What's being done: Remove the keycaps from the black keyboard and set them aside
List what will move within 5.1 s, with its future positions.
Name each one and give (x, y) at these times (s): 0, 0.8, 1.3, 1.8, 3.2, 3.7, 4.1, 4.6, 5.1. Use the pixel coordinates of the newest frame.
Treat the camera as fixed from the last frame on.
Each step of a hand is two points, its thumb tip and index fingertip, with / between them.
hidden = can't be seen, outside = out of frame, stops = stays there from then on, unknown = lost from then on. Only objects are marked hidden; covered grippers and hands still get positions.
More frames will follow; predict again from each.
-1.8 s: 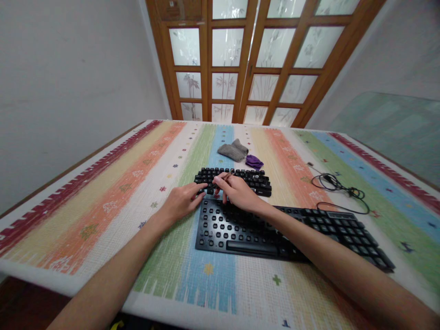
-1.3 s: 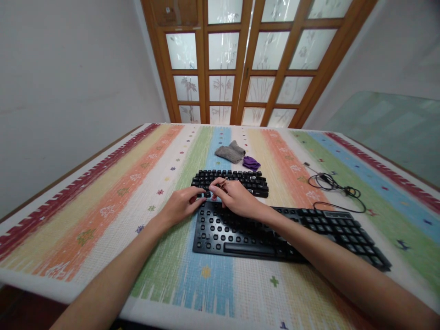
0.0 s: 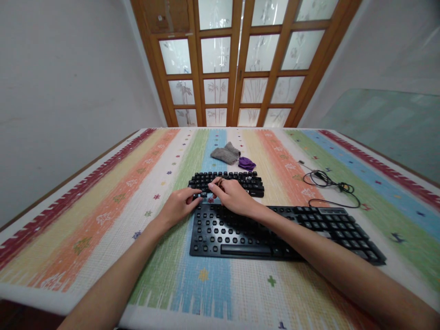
keycap puller: (218, 184) (214, 187) (243, 190) (264, 254) (260, 266) (260, 268) (260, 269) (258, 268) (263, 269)
left hand: (200, 199)/(202, 194) (200, 199)/(204, 196) (199, 199)/(202, 194) (231, 254)/(229, 242) (235, 258)/(225, 255) (235, 255)/(226, 255) (233, 255)/(230, 254) stops
right hand: (209, 185)/(213, 198) (205, 189)/(206, 197) (231, 192)/(238, 205) (268, 254)/(266, 250) (260, 261)/(262, 255) (258, 265)/(261, 255) (257, 268)/(259, 255) (256, 268)/(259, 254) (258, 272)/(260, 253)

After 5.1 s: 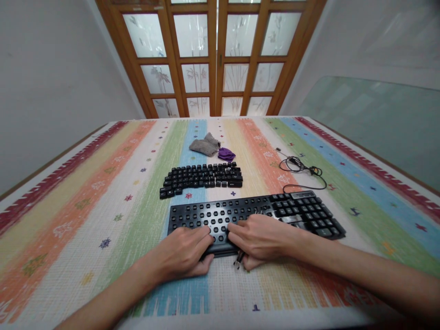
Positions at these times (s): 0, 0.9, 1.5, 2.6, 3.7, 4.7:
keycap puller: (240, 258) (241, 238) (249, 241) (271, 216) hidden hidden
black space bar keycap: (221, 247) (219, 242) (223, 244) (237, 220) (215, 190) (214, 192)
left hand: (209, 252)/(208, 249) (205, 249)/(208, 243) (204, 252)/(205, 249) (201, 256)/(201, 253) (202, 246)/(202, 249) (202, 255)/(202, 259)
right hand: (236, 262)/(237, 243) (243, 240)/(242, 239) (243, 246)/(239, 245) (256, 221)/(255, 218) (227, 189)/(234, 203) (228, 188)/(239, 202)

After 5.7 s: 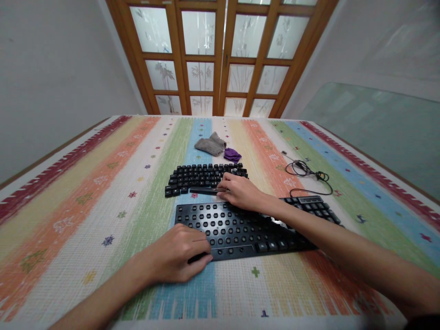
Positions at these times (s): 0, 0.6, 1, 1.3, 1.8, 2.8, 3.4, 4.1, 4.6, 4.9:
keycap puller: hidden hidden (238, 196) (271, 234) (273, 250) (296, 231) (305, 243) (290, 241) (266, 234) (266, 225)
left hand: (210, 257)/(206, 261) (210, 257)/(207, 260) (210, 255)/(207, 257) (212, 257)/(209, 256) (213, 252)/(208, 254) (283, 259)/(263, 244) (280, 251)/(268, 252) (260, 252)/(255, 250) (255, 254)/(255, 251) (260, 253)/(257, 244)
right hand: (220, 194)/(219, 193) (222, 192)/(221, 191) (235, 199)/(232, 199) (267, 233)/(258, 231) (274, 252)/(264, 244) (279, 230)/(275, 236) (293, 253)/(286, 252) (280, 243)/(279, 252) (261, 245)/(268, 253) (260, 224)/(263, 235)

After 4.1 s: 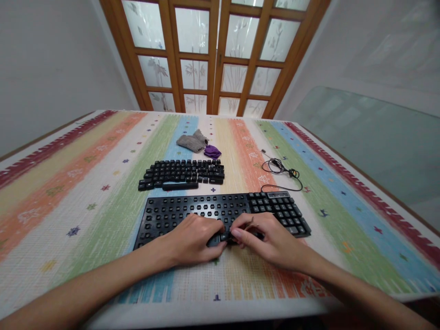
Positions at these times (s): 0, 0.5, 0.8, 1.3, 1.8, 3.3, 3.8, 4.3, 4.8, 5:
keycap puller: (243, 230) (224, 225) (225, 217) (231, 211) (239, 219) (263, 218) (262, 218) (265, 222) (264, 226) (264, 226)
small black keycap: (223, 237) (223, 235) (223, 233) (223, 230) (220, 228) (203, 186) stops
left hand: (222, 243)/(218, 241) (218, 244)/(218, 242) (222, 244)/(222, 236) (226, 242)/(224, 235) (225, 236)/(220, 235) (203, 189)/(201, 187) (200, 188)/(198, 186) (203, 189)/(201, 186) (228, 222)/(229, 200) (228, 222)/(230, 201)
right hand: (234, 232)/(233, 240) (216, 234)/(225, 242) (219, 215)/(223, 226) (228, 201)/(231, 214) (233, 218)/(234, 229) (252, 217)/(244, 223) (250, 219)/(244, 225) (252, 224)/(249, 232) (254, 227)/(250, 233) (255, 227)/(248, 231)

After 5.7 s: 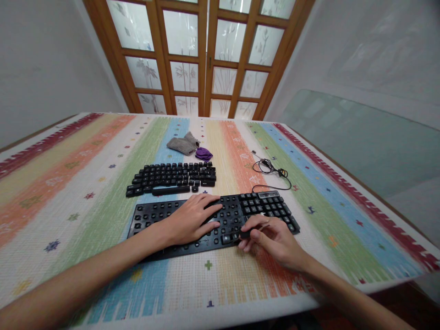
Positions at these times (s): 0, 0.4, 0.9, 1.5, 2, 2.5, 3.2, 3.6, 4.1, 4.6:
black keyboard: (217, 221) (210, 232) (206, 235) stops
keycap puller: (252, 232) (242, 250) (218, 248) (216, 219) (228, 219) (238, 218) (244, 211) stops
small black keycap: (226, 238) (226, 238) (226, 238) (226, 238) (213, 236) (221, 229) (227, 223) (217, 215) (204, 192) (199, 185)
left hand: (218, 225)/(224, 210) (207, 234)/(217, 217) (203, 237)/(215, 221) (204, 239)/(215, 219) (214, 252)/(220, 225) (226, 238)/(226, 232) (231, 236)/(234, 224) (228, 240)/(228, 216) (210, 198)/(211, 192) (204, 189)/(208, 184)
right hand: (248, 233)/(244, 236) (231, 257)/(227, 261) (207, 261)/(207, 260) (208, 213)/(214, 229) (228, 211)/(227, 227) (242, 215)/(229, 217) (250, 204)/(237, 208) (253, 203)/(239, 207) (253, 202)/(240, 207) (249, 203)/(237, 208)

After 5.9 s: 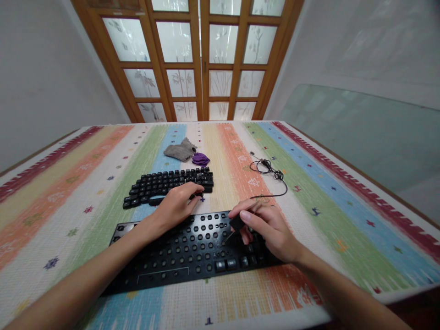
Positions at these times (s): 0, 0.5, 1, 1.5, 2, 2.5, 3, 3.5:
keycap puller: (237, 223) (235, 225) (235, 228) (229, 230) (229, 232) (229, 234) (229, 235) (254, 247)
left hand: (199, 197)/(204, 192) (198, 200)/(204, 194) (199, 198)/(204, 192) (198, 199)/(201, 198) (199, 196)/(200, 195) (199, 199)/(200, 198) (195, 200)/(198, 194) (208, 240)/(215, 227)
right hand: (240, 215)/(229, 219) (238, 216)/(227, 221) (238, 220)/(228, 226) (231, 223)/(222, 227) (232, 225)/(222, 230) (231, 227)/(222, 233) (230, 228)/(222, 230) (237, 258)/(235, 254)

